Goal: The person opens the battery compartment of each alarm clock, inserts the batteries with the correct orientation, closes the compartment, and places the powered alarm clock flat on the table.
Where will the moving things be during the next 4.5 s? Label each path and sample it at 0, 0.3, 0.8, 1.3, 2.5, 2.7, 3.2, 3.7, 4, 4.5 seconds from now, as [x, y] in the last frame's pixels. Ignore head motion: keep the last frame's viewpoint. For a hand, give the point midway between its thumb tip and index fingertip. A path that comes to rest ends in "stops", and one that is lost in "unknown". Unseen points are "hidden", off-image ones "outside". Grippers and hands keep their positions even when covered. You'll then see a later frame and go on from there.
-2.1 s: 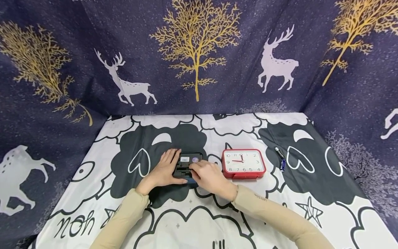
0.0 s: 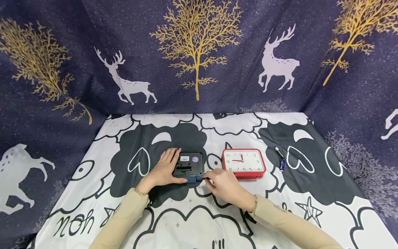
black battery compartment cover: [205, 178] [205, 185] [207, 189] [206, 191] [210, 188] stops
right hand: [204, 180] [205, 187] [210, 191] [210, 193] [220, 174] [227, 168] [243, 155] [256, 150] [261, 150] [264, 150]

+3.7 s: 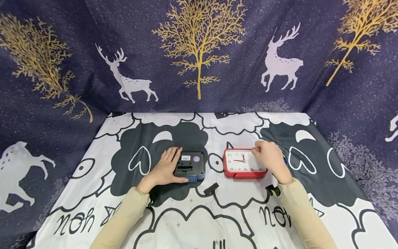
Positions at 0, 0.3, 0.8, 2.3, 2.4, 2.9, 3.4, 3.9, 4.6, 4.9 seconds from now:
right hand: [258, 151] [264, 151] [266, 151] [275, 149] [276, 149] [279, 151] [279, 152] [280, 153] [278, 144] [277, 138]

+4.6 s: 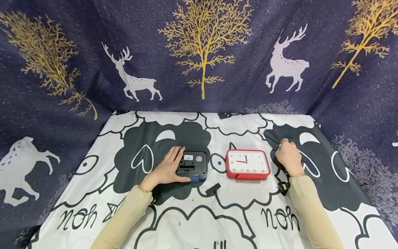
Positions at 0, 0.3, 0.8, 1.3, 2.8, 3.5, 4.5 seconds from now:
black battery with silver end: [280, 146] [278, 140] [277, 141] [274, 143] [258, 149] [247, 150] [229, 153]
right hand: [282, 146] [281, 139] [277, 141] [272, 140] [255, 147] [242, 149] [223, 151]

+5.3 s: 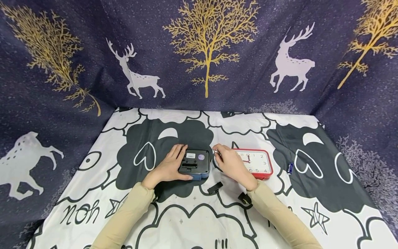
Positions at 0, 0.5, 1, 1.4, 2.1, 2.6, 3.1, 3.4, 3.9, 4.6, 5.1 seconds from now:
black battery with silver end: [218, 154] [216, 154] [214, 155] [209, 157] [203, 158] [200, 157] [198, 157] stops
right hand: [214, 152] [213, 153] [210, 154] [205, 156] [199, 158] [195, 157] [192, 157] [191, 159] stops

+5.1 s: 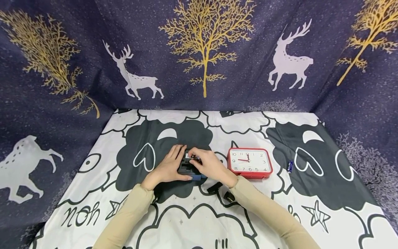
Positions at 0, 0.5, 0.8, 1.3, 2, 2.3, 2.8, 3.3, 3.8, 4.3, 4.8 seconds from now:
black battery with silver end: [193, 157] [193, 160] [192, 162] [193, 162] [189, 164] [188, 165] stops
right hand: [188, 159] [188, 162] [188, 166] [188, 166] [184, 169] [183, 169] [182, 170] [184, 170] [188, 170] stops

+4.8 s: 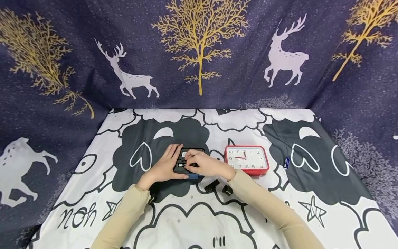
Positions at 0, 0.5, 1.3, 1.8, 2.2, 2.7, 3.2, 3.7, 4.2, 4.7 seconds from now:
right hand: [185, 170] [185, 170] [188, 173] [193, 177] [201, 183] [204, 189] [205, 191] [209, 191] [208, 189] [207, 185]

